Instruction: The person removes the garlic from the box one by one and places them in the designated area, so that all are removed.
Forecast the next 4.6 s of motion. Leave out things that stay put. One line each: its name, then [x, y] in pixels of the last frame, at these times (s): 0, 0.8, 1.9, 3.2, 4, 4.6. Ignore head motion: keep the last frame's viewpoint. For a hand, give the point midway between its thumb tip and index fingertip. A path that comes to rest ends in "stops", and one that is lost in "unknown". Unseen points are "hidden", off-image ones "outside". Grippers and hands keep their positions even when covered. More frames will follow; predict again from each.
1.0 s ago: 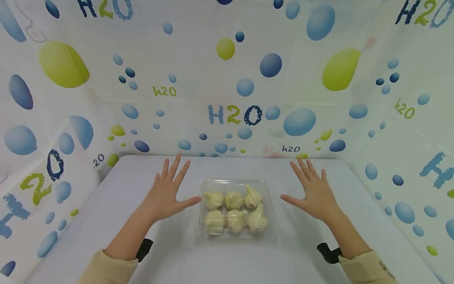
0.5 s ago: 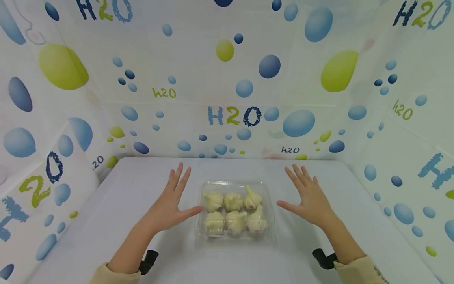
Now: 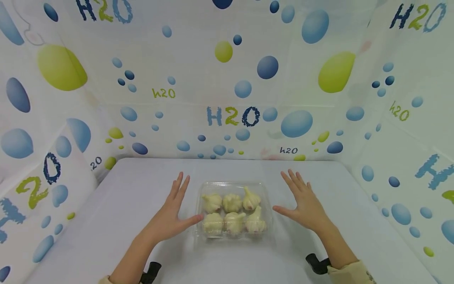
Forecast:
left hand: [190, 196] [186, 210] [194, 222] stops

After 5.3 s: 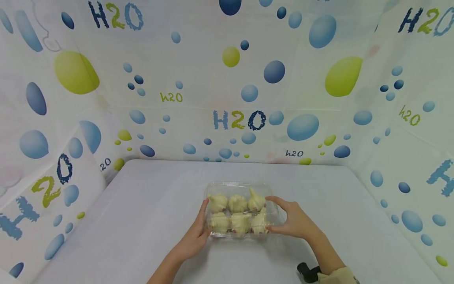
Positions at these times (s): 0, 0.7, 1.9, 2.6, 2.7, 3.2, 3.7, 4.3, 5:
clear plastic clamshell box: [238, 211] [238, 211] [239, 209] [238, 208] [238, 208] [239, 204] [239, 203] stops
right hand: [259, 212] [259, 209] [260, 203] [261, 180] [261, 177] [264, 174] [265, 167] [265, 162] [262, 168]

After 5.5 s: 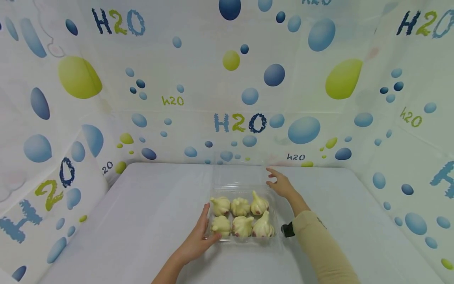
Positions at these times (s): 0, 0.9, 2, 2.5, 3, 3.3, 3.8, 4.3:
right hand: [262, 175] [262, 175] [259, 176] [252, 180] [244, 184] [240, 186] [230, 187] [220, 190]

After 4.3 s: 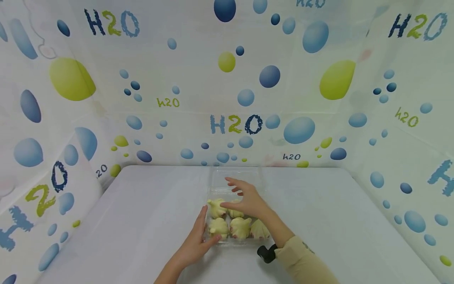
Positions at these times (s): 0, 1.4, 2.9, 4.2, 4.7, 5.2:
garlic bulb: [217, 208] [217, 208] [220, 206] [230, 196] [237, 194] [246, 194]
right hand: [217, 191] [207, 203] [209, 208] [221, 196] [228, 194] [238, 192]

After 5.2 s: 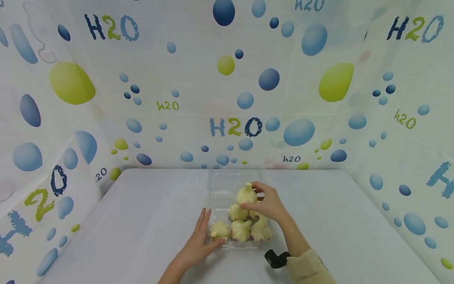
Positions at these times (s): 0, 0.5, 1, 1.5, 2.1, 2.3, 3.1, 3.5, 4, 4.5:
garlic bulb: [246, 196] [259, 195] [269, 195] [276, 195] [281, 195] [283, 196] [286, 197] [287, 200] [286, 203] [284, 208]
right hand: [238, 195] [251, 195] [262, 195] [269, 194] [274, 194] [277, 194] [279, 196] [281, 198] [280, 201] [276, 206]

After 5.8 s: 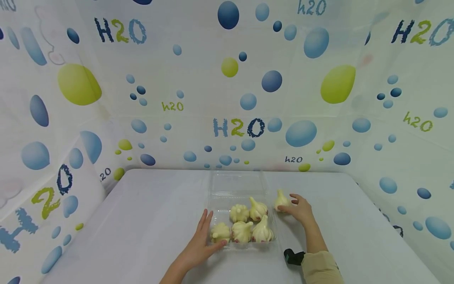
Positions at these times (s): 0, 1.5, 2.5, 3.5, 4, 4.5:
right hand: [279, 201] [282, 183] [264, 186] [240, 192] [235, 193] [231, 195]

